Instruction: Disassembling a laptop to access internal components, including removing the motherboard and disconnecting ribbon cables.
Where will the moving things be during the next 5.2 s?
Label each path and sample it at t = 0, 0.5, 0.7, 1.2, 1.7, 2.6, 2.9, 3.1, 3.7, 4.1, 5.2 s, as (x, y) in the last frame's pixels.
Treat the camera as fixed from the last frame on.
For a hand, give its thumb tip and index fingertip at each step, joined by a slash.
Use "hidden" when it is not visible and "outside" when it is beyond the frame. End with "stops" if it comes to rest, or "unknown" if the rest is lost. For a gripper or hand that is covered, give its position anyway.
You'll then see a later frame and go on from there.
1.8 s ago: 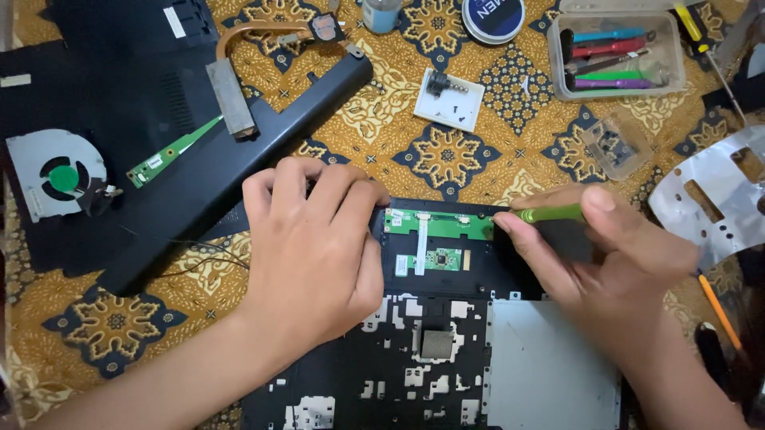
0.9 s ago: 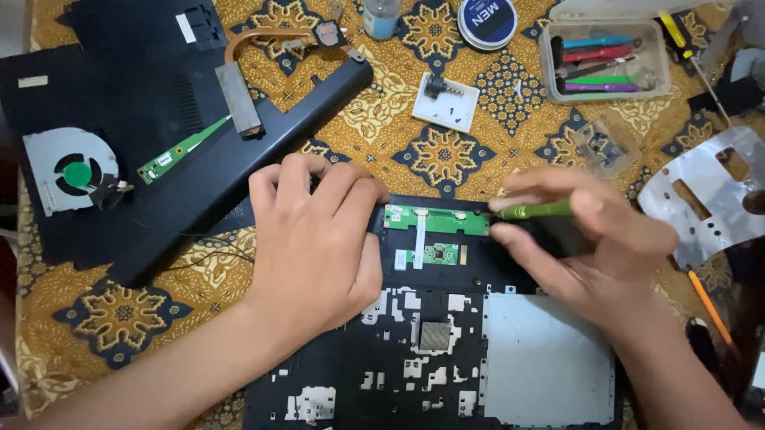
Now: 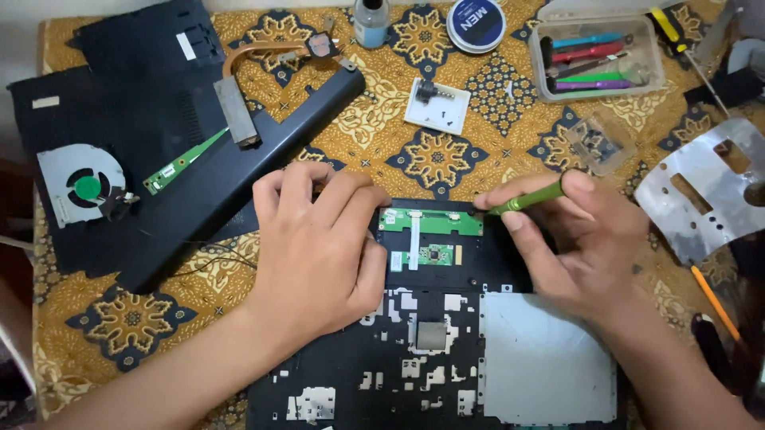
green precision screwdriver: (530, 199) (532, 208) (530, 209) (549, 193) (563, 199) (608, 177) (563, 203) (556, 208) (538, 215) (531, 229) (525, 229)
left hand: (365, 233)/(378, 207) (373, 238)/(398, 212) (374, 234)/(400, 211) (370, 230)/(397, 209) (456, 261)/(430, 219) (442, 109)/(441, 91) (405, 170)/(404, 171) (391, 222)/(398, 199) (386, 230)/(390, 207) stops
right hand: (511, 215)/(575, 175) (505, 222)/(562, 194) (509, 224)/(574, 190) (531, 215)/(614, 163) (534, 224)/(656, 148) (576, 190)/(700, 140) (527, 221)/(627, 169) (524, 225)/(616, 174) (503, 226)/(586, 192) (503, 231)/(570, 221) (493, 246)/(565, 222)

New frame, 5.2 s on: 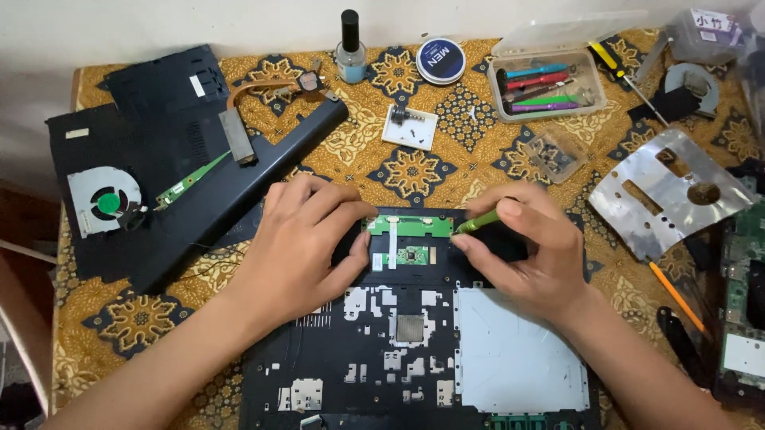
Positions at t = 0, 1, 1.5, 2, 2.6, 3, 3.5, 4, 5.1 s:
green precision screwdriver: (480, 221) (481, 213) (480, 218) (489, 202) (527, 195) (547, 189) (539, 186) (376, 188) (356, 221)
left hand: (367, 234)/(371, 214) (367, 234)/(371, 213) (368, 233)/(372, 212) (368, 233)/(372, 212) (454, 257)/(443, 221) (444, 195)/(432, 198) (394, 127)/(400, 114) (334, 245)/(336, 213) (335, 248)/(332, 216)
right hand: (460, 241)/(503, 208) (477, 232)/(509, 191) (463, 239)/(496, 200) (478, 227)/(524, 169) (499, 218)/(588, 165) (511, 206)/(611, 165) (509, 205)/(599, 160) (365, 225)/(377, 152) (355, 240)/(354, 206)

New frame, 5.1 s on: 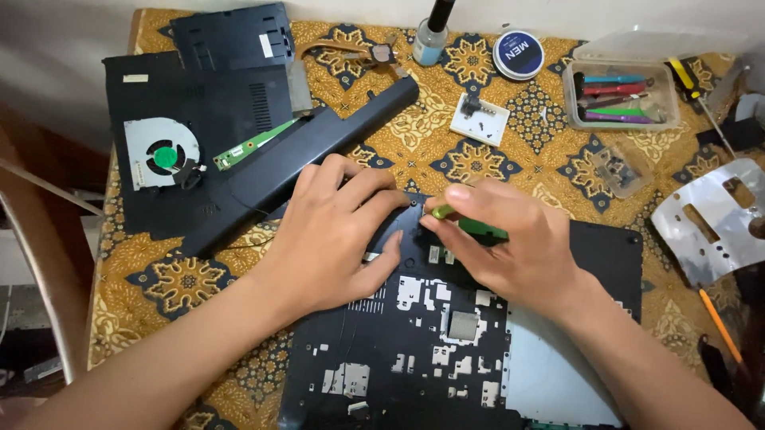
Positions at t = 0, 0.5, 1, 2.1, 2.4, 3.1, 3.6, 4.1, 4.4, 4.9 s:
green precision screwdriver: (443, 210) (461, 199) (454, 207) (473, 183) (509, 164) (699, 92) (502, 153) (462, 165) (459, 177) (454, 183)
left hand: (401, 235)/(402, 202) (399, 237)/(401, 201) (399, 235)/(401, 202) (401, 235)/(406, 200) (440, 228)/(433, 201) (471, 112)/(464, 119) (415, 171)/(414, 173) (423, 233)/(421, 197) (421, 227)/(422, 197) (415, 230)/(410, 198)
right hand: (429, 229)/(455, 195) (438, 217)/(479, 174) (453, 226)/(474, 187) (458, 212)/(505, 148) (488, 186)/(570, 119) (645, 102)/outside (475, 184)/(527, 108) (442, 192)/(477, 129) (440, 204)/(475, 148) (423, 196)/(461, 210)

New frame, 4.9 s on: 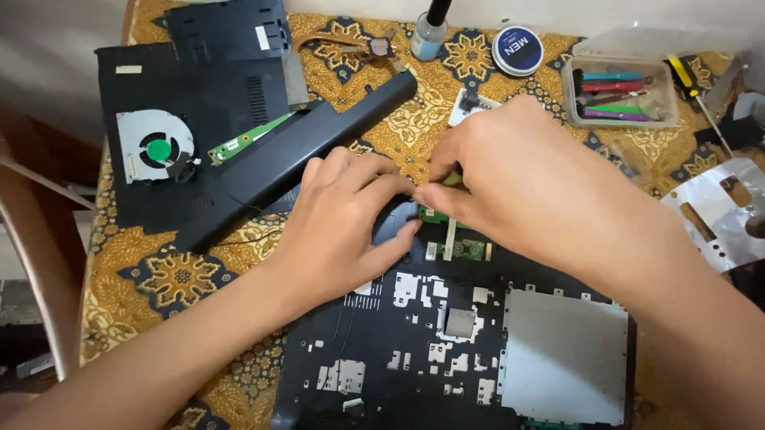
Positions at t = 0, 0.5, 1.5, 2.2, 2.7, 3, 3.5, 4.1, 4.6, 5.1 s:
green precision screwdriver: (453, 178) (451, 188) (449, 197) (496, 188) (534, 181) (607, 184) (639, 187) (642, 235) (588, 250) hidden
long green circuit board with white ribbon cable: (439, 217) (439, 217) (439, 217) (439, 217) (439, 217) (439, 217) (439, 217) (439, 217) (439, 217) (466, 219)
left hand: (414, 225)/(408, 192) (410, 224)/(393, 200) (411, 223)/(400, 196) (413, 227)/(406, 192) (424, 212)/(418, 178) (496, 189)/(496, 148) (474, 123)/(475, 119) (451, 105)/(463, 86) (433, 243)/(438, 200) (431, 224)/(435, 203)
right hand: (421, 190)/(460, 205) (453, 202)/(467, 217) (511, 201)/(446, 214) (494, 197)/(472, 218) (505, 205)/(488, 175) (569, 192)/(555, 171) (589, 192)/(576, 171) (609, 245)/(607, 214) (583, 263)/(586, 246) (514, 247)/(522, 212)

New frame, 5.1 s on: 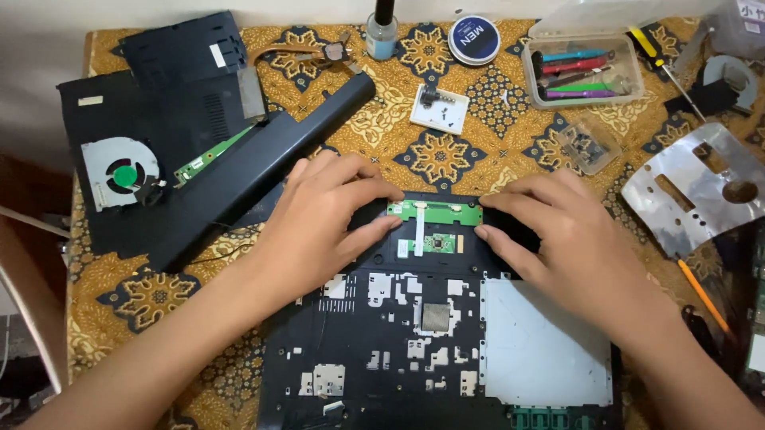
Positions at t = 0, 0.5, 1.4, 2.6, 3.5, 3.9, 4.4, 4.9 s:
long green circuit board with white ribbon cable: (435, 213) (435, 208) (442, 239) (427, 293) stops
left hand: (396, 221)/(400, 200) (399, 221)/(397, 196) (390, 238)/(404, 212) (386, 248)/(396, 239) (386, 251)/(407, 242) (390, 247)/(397, 240) (389, 250)/(395, 241) (389, 258)/(406, 248)
right hand: (483, 236)/(488, 200) (483, 226)/(492, 199) (534, 234)/(526, 192) (467, 270)/(453, 255) (431, 252)/(430, 238) (411, 249)/(414, 238) (411, 246)/(419, 238) (477, 254)/(469, 239)

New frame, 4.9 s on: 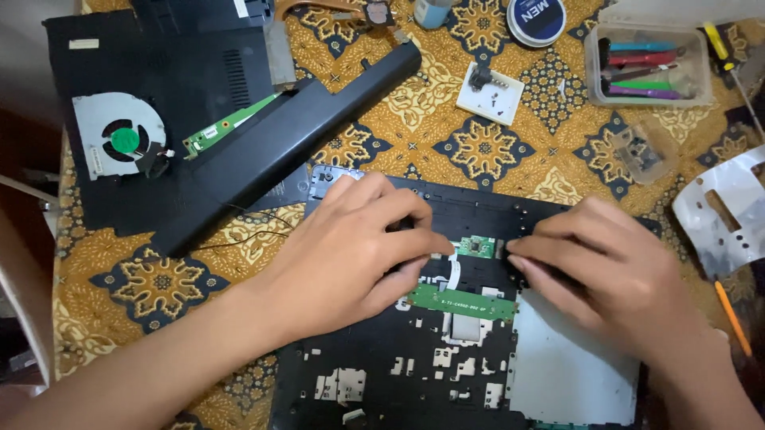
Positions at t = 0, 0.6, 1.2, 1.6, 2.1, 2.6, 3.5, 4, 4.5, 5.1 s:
long green circuit board with white ribbon cable: (463, 303) (457, 305) (447, 300) (443, 310) (440, 348) (494, 417) (515, 357) (498, 396) (461, 387) (505, 369)
left hand: (425, 262)/(444, 252) (415, 269)/(430, 266) (411, 263)/(434, 265) (434, 269)/(438, 258) (461, 295)/(468, 296) (496, 339)/(495, 353) (511, 367)/(514, 352) (517, 394)/(500, 391) (505, 394)/(486, 393) (518, 385)/(496, 404)
right hand: (523, 266)/(515, 248) (463, 276)/(458, 260) (457, 274)/(458, 261) (462, 289)/(466, 275) (470, 310)/(478, 297) (526, 377)/(510, 342) (526, 362)/(524, 340) (537, 335)/(526, 331) (526, 359)/(533, 328) (522, 356)/(540, 355)

